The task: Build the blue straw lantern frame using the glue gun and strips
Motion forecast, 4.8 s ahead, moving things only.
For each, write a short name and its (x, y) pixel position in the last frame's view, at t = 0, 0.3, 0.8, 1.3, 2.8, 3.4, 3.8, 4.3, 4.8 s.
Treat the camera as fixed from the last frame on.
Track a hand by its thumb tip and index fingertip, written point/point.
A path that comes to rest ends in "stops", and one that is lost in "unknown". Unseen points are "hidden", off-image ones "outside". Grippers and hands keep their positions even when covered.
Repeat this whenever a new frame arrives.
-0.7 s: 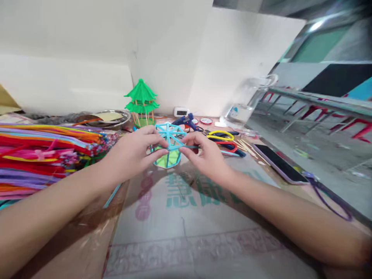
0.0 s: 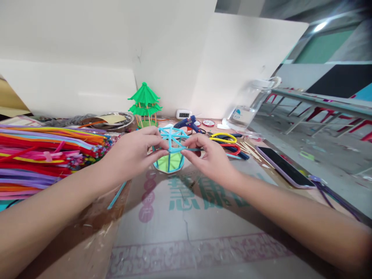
blue lantern frame with green base: (171, 149) (170, 147) (168, 147) (167, 146) (167, 146) (168, 140) stops
left hand: (166, 149)/(165, 152) (164, 149)/(166, 150) (164, 150)/(166, 149) (157, 154)/(155, 159) (150, 164)/(150, 169) (173, 161)/(170, 167) (181, 166)/(178, 167) (190, 180)/(175, 174) (162, 130)/(157, 136)
right hand: (182, 151)/(184, 147) (181, 151)/(183, 147) (180, 149)/(183, 147) (180, 149)/(181, 146) (181, 149)/(181, 145) (191, 142)/(190, 138) (183, 162)/(178, 153) (185, 171)/(181, 175) (225, 215)/(216, 209)

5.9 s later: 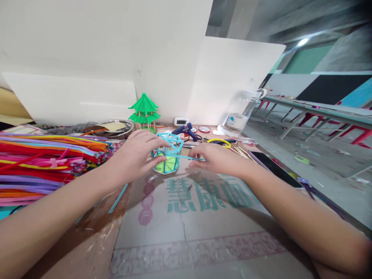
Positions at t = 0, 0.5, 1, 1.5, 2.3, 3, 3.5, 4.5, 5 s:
dark blue glue gun: (185, 129) (185, 129) (185, 129) (183, 130) (203, 161) (200, 164) stops
left hand: (166, 156)/(168, 149) (165, 154)/(168, 153) (164, 157)/(164, 161) (163, 162)/(168, 154) (159, 155)/(163, 152) stops
right hand: (191, 164)/(191, 163) (192, 162)/(193, 159) (198, 143)/(199, 142) (187, 136)/(186, 134) (195, 174)/(200, 165) (193, 175)/(201, 170) stops

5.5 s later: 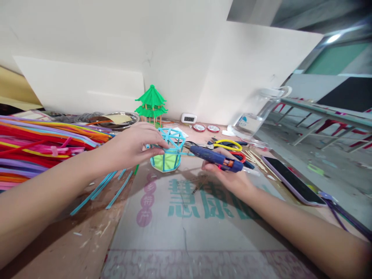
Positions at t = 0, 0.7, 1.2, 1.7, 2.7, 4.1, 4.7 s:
dark blue glue gun: (214, 158) (196, 118) (191, 126) stops
left hand: (165, 152)/(169, 150) (165, 151)/(167, 151) (165, 152)/(166, 150) (163, 151)/(165, 150) (164, 152)/(166, 151) (162, 150)/(163, 149) (160, 149)/(162, 145)
right hand: (203, 164)/(209, 164) (195, 123)/(195, 124) (199, 133)/(200, 130) (188, 156)/(192, 160) (188, 147)/(190, 152) (183, 149)/(183, 155) (184, 149)/(185, 144)

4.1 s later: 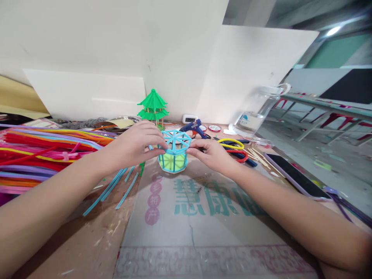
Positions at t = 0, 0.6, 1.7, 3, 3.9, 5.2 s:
left hand: (166, 151)/(167, 150) (164, 151)/(165, 147) (174, 153)/(178, 149) (162, 149)/(167, 140) (164, 147)/(166, 145) (174, 161)/(177, 150)
right hand: (186, 150)/(186, 155) (187, 149)/(188, 145) (184, 153)/(178, 148) (185, 151)/(180, 149) (185, 151)/(180, 149) (184, 159)/(182, 147)

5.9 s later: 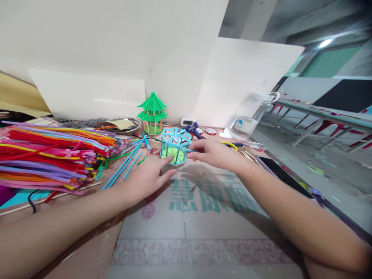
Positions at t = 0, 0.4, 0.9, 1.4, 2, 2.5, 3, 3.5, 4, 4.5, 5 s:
left hand: (175, 170)/(174, 161) (175, 158)/(172, 171) (169, 152)/(172, 167) (169, 153)/(170, 170) (171, 157)/(167, 171) (168, 155)/(164, 163) (164, 156)/(165, 163) (169, 161)/(165, 167) (169, 155)/(166, 168) stops
right hand: (186, 155)/(193, 159) (182, 157)/(189, 166) (183, 154)/(189, 163) (185, 152)/(191, 161) (187, 151)/(188, 158) (208, 140)/(207, 143) (204, 143)/(204, 145) (205, 141)/(204, 143) (206, 140)/(206, 134) (189, 134)/(192, 131) (191, 130)/(189, 132)

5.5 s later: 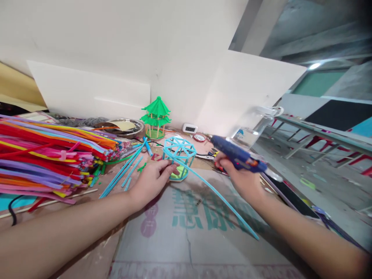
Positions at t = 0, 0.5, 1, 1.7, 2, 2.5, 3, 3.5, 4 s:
dark blue glue gun: (237, 154) (226, 178) (222, 177) stops
right hand: (219, 157)/(219, 162) (213, 187)/(212, 176) (208, 184)/(213, 179) (207, 182)/(215, 182) stops

